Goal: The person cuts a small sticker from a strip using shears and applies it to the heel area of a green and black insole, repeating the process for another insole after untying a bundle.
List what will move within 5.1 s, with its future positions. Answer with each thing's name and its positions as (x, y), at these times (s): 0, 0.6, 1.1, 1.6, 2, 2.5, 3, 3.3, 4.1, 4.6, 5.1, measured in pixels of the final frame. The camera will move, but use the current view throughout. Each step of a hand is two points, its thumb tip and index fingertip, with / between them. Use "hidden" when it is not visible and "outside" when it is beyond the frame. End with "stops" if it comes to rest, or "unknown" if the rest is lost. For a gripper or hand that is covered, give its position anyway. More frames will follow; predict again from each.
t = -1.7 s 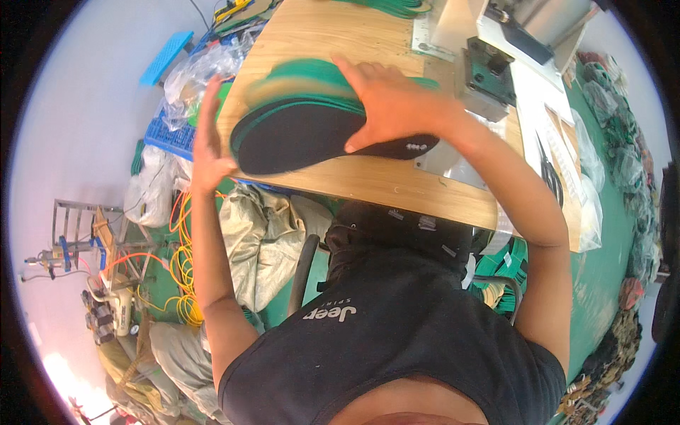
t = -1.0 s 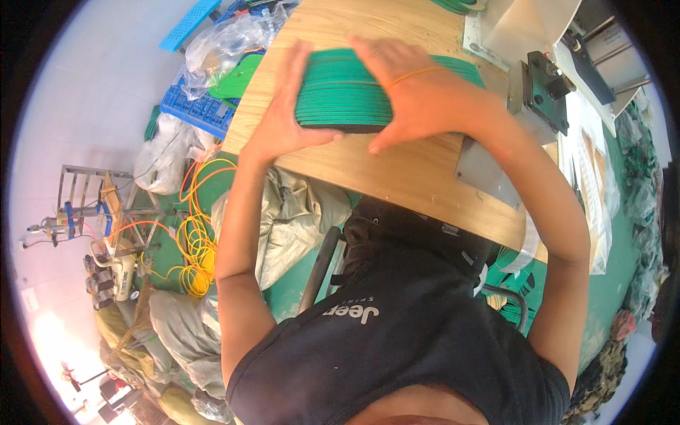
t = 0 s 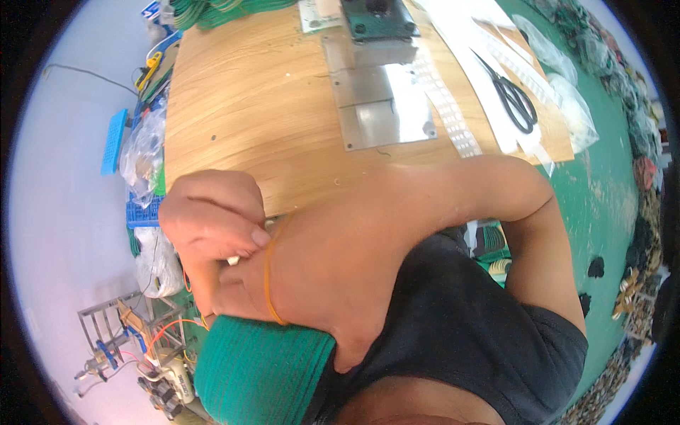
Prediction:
stack of green and black insoles with logo: (271, 367) (309, 331) (432, 243) (536, 140) (568, 153) (439, 137) (561, 123) (504, 104) (588, 165) (569, 225) (534, 251)
orange rubber band: (269, 274) (306, 247) (434, 184) (542, 127) (554, 218) (462, 141) (550, 172) (539, 119) (600, 126) hidden hidden
left hand: (254, 252)/(262, 232) (323, 207)/(321, 203) (240, 145)/(241, 135) (500, 178)/(494, 169) (510, 229)/(518, 220) (463, 230)/(502, 228) (485, 203)/(455, 81) (510, 155)/(466, 71) (602, 122)/(587, 79) unknown
right hand: (344, 357)/(263, 313) (363, 347)/(286, 289) (445, 227)/(421, 143) (538, 168)/(572, 101) (567, 171)/(589, 117) (448, 142)/(447, 75) (571, 144)/(574, 91) (607, 99)/(608, 84) (617, 150)/(597, 117) (582, 223)/(579, 218) (543, 249)/(539, 248)

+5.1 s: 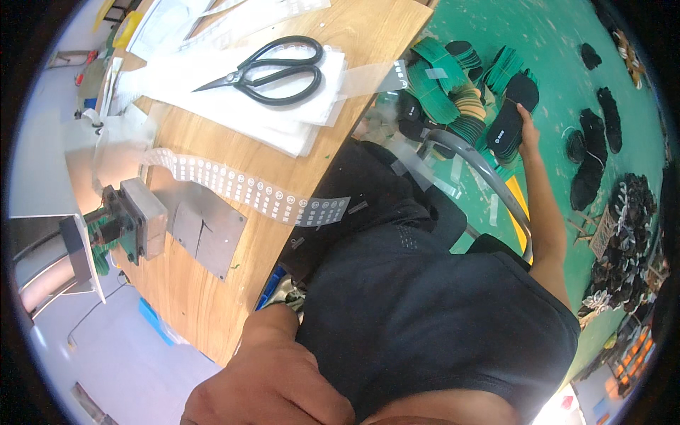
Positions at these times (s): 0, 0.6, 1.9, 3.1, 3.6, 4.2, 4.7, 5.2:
stack of green and black insoles with logo: (511, 115) (488, 104) (513, 96) (513, 96) hidden hidden hidden hidden
stack of green and black insoles: hidden hidden (72, 271) (168, 316) (181, 287) (193, 288) (192, 281) (199, 289)
banded bundle of tan and green insoles: hidden hidden hidden (155, 320) (174, 317) (183, 327) (168, 306) (154, 304)
right hand: (519, 106)/(515, 106) (494, 96)/(491, 101) unknown

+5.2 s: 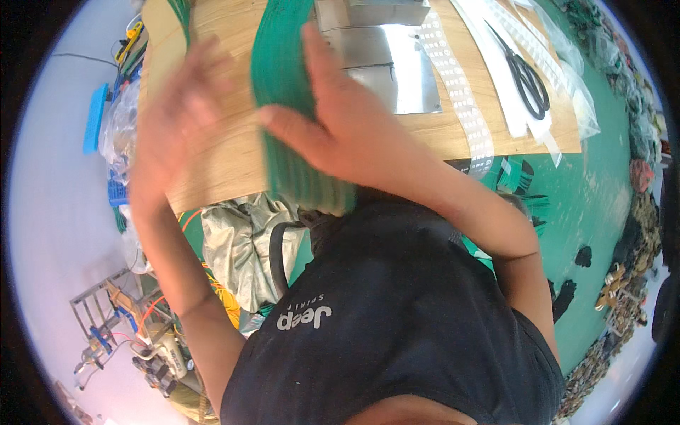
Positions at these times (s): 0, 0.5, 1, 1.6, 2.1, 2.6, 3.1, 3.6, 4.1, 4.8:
stack of green and black insoles: (289, 96) (215, 115) (297, 136) (296, 130) (305, 142) (319, 132) (325, 126) (324, 124) (333, 119) (332, 125)
left hand: (223, 104)/(212, 46) (167, 194)/(159, 127) (236, 177)/(213, 118) (248, 157)/(202, 109) (256, 166)/(225, 116) (262, 177)/(227, 116) (253, 172)/(217, 116) (244, 171)/(213, 123) (231, 133)/(210, 99) (256, 182)/(212, 108)
right hand: (274, 128)/(311, 44) (325, 298)/(291, 263) (329, 159)/(298, 101) (395, 143)/(376, 74) (390, 138)/(377, 67) (398, 134)/(386, 59) (415, 137)/(407, 64) (415, 133)/(409, 73) (416, 96)/(428, 56) (457, 80)/(457, 42)

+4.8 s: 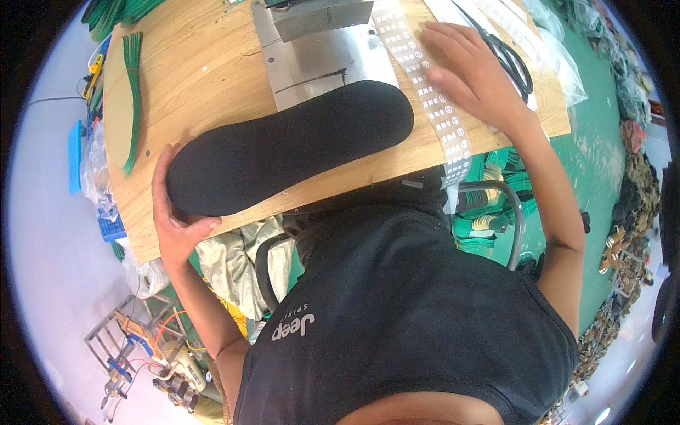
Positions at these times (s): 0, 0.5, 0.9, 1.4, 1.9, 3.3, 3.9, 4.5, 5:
stack of green and black insoles: (292, 147) (289, 145) (286, 143) (272, 84) (270, 78) (261, 71) stops
translucent sticker strip: (430, 93) (430, 93) (430, 93) (430, 93) (430, 93) (434, 98) (399, 153) (383, 123) (432, 119)
black shears: (505, 55) (505, 55) (505, 55) (505, 55) (505, 55) (505, 55) (505, 55) (493, 55) (529, 92)
left hand: (225, 219)/(172, 147) (222, 216)/(167, 149) (215, 204)/(168, 141) (206, 145)/(165, 83) (199, 134)/(156, 83) (174, 146)/(179, 130) (406, 73)/(418, 70) (380, 95)/(400, 100) (448, 104)/(446, 110)
right hand: (427, 77)/(424, 31) (398, 147)/(389, 77) (400, 132)/(383, 68) (372, 82)/(371, 21) (371, 66)/(362, 23) (385, 1)/outside (436, 225)/(441, 182) (505, 69)/(504, 45) (524, 106)/(512, 70)

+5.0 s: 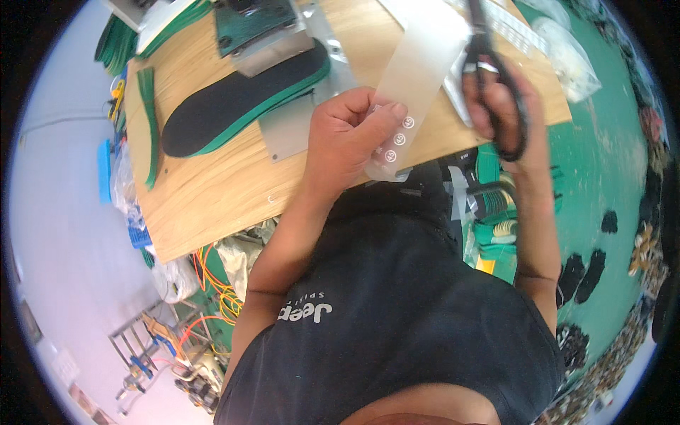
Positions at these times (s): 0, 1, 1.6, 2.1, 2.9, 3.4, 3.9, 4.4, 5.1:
stack of green and black insoles: (244, 101) (244, 101) (244, 101) (244, 101) (244, 101) (244, 101) (249, 94) (258, 93) (258, 95)
translucent sticker strip: (397, 122) (398, 125) (416, 136) (423, 140) (447, 181) (396, 166) (374, 105) (358, 96) (348, 101)
black shears: (489, 74) (465, 171) (470, 175) (472, 180) (538, 123) (474, 38) stops
left hand: (398, 105)/(402, 111) (396, 110)/(396, 110) (420, 120)/(414, 119) (424, 124)/(420, 121) (444, 164)/(435, 158) (380, 156)/(380, 141) (258, 110)/(234, 65) (224, 138)/(205, 72) (224, 140)/(210, 76)
right hand: (482, 90)/(471, 56) (463, 218)/(450, 146) (481, 216)/(446, 159) (481, 218)/(448, 173) (517, 121)/(520, 102) (394, 185)/(383, 144) (373, 57)/(363, 72) (357, 41)/(347, 53) (354, 57)/(347, 69)

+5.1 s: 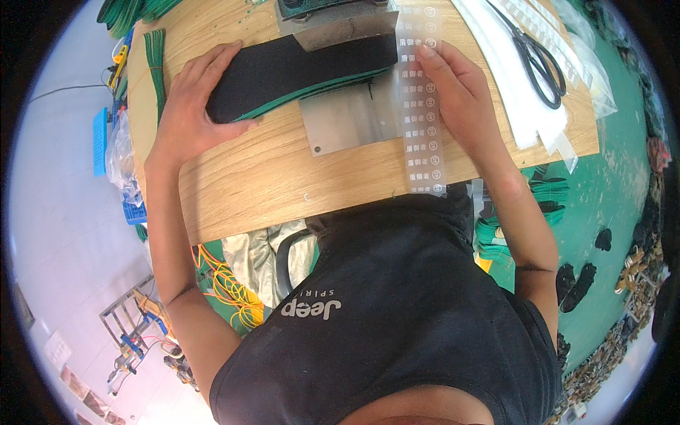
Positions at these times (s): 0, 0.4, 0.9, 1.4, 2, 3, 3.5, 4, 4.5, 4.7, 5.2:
stack of green and black insoles: (300, 74) (293, 72) (293, 72) (289, 68) (287, 67) (289, 67) (287, 69) (288, 67) (290, 67) (290, 71) (287, 73)
translucent sticker strip: (421, 106) (332, 195) (351, 160) (377, 127) (382, 117) (379, 117) (377, 117) (380, 120) (381, 122) (379, 123) (372, 122)
left hand: (250, 121)/(241, 44) (315, 212)/(316, 151) (302, 133)/(298, 103) (312, 93)/(289, 42) (311, 90)/(286, 29) (292, 92)/(270, 34) (292, 95)/(269, 35) (292, 90)/(271, 38) (292, 90)/(274, 35) (296, 91)/(281, 34) (293, 88)/(280, 46)
right hand: (424, 54)/(409, 63) (356, 210)/(367, 201) (376, 180)/(383, 185) (384, 104)/(366, 119) (381, 69)/(370, 92) (378, 68)/(366, 89) (378, 71)/(366, 91) (379, 72)/(367, 92) (377, 66)/(366, 87) (380, 63)/(366, 85) (386, 80)/(378, 101)

